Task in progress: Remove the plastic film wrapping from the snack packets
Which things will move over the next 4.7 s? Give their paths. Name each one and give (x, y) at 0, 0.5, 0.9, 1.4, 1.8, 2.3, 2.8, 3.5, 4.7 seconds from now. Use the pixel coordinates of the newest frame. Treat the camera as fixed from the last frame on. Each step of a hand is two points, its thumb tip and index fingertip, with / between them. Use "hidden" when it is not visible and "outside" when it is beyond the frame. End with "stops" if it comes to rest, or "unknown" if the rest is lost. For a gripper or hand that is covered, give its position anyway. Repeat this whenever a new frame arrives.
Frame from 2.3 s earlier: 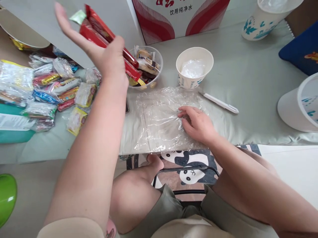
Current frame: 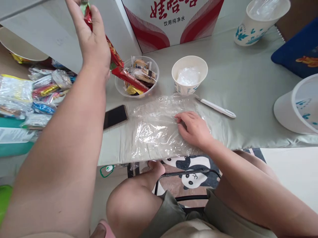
dark red snack packet: hidden (119, 58) (126, 58) (127, 59) (125, 57) (125, 57) (125, 57) (125, 57) hidden
light green snack packet: hidden (95, 14) (114, 42) (118, 75) (101, 59) (111, 55) (124, 83) stops
right hand: (180, 124)/(174, 120) (180, 122)/(174, 120) (180, 123)/(174, 121) (179, 123)/(173, 121) (179, 123)/(174, 122) (179, 123)/(174, 122) (179, 124)/(174, 123) (182, 124)/(178, 113) (192, 119)/(192, 109)

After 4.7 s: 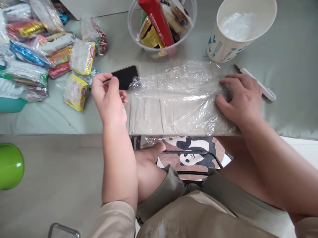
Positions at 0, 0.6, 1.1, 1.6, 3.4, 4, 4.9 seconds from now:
left hand: (115, 76)/(116, 78) (142, 102)/(131, 83) (137, 102)/(131, 93) (149, 111)/(136, 81) unknown
right hand: (217, 95)/(218, 83) (216, 96)/(218, 84) (216, 96)/(218, 85) (215, 96)/(218, 85) (213, 97)/(218, 86) stops

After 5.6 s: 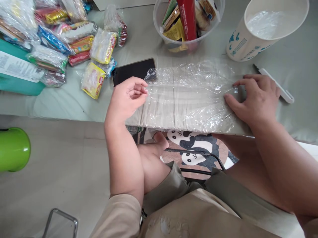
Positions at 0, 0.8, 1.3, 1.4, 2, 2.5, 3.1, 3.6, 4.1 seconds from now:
left hand: (145, 97)/(148, 89) (146, 87)/(142, 96) (149, 94)/(145, 97) (150, 95)/(145, 101) (149, 98)/(143, 100) (151, 98)/(141, 96) (144, 103)/(138, 96) (140, 90)/(135, 91) (143, 92)/(139, 94)

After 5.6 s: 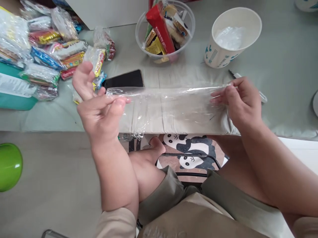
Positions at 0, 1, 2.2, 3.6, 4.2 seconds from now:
clear plastic film sheet: (171, 106) (175, 95) (176, 103) (171, 111) (167, 118)
left hand: (126, 100)/(126, 97) (145, 97)/(139, 85) (145, 100)/(141, 83) (136, 101)/(139, 95) (145, 97)/(135, 82)
right hand: (223, 87)/(224, 90) (203, 110)/(206, 79) unknown

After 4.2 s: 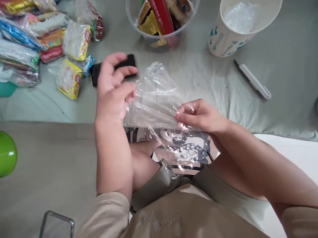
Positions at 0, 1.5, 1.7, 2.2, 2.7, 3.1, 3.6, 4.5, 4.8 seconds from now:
clear plastic film sheet: (160, 112) (202, 94) (211, 91) (181, 92) (187, 102) (184, 107) (182, 90) (191, 87) (193, 102)
left hand: (136, 88)/(124, 69) (177, 121)/(185, 72) unknown
right hand: (170, 122)/(175, 124) (214, 112)/(230, 75) (233, 110)/(286, 32) (197, 93)/(200, 70) (207, 91)/(214, 67) (191, 105)/(197, 106) (216, 69)/(210, 72) (198, 95)/(196, 90) (215, 92)/(209, 101)

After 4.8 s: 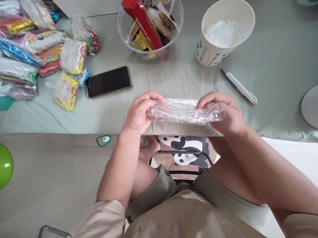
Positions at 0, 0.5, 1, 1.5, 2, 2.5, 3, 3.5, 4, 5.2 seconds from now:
clear plastic film sheet: (184, 111) (179, 110) (178, 116) (187, 112) (182, 110) (192, 100) (225, 26) hidden hidden (221, 26)
film-wrapped yellow snack packet: (74, 56) (74, 56) (74, 56) (74, 56) (74, 56) (74, 56) (74, 56) (74, 56) (74, 56) (173, 87)
white utility knife: (240, 87) (240, 87) (240, 87) (240, 87) (240, 87) (240, 87) (240, 87) (240, 87) (240, 87) (229, 85)
left hand: (158, 100)/(159, 103) (159, 109)/(159, 93) (164, 104)/(167, 91) (184, 118)/(191, 106) (177, 110)/(181, 97) (188, 106)/(188, 93) (188, 100)/(188, 100) (177, 97)/(179, 97) (151, 99)/(151, 105) (163, 97)/(156, 83)
right hand: (203, 102)/(199, 109) (202, 99)/(202, 91) (180, 137)/(185, 136) (183, 125)/(182, 125) (196, 106)/(195, 99) (197, 103)/(199, 101) (241, 14)/(239, 2) (218, 49)/(220, 42) unknown

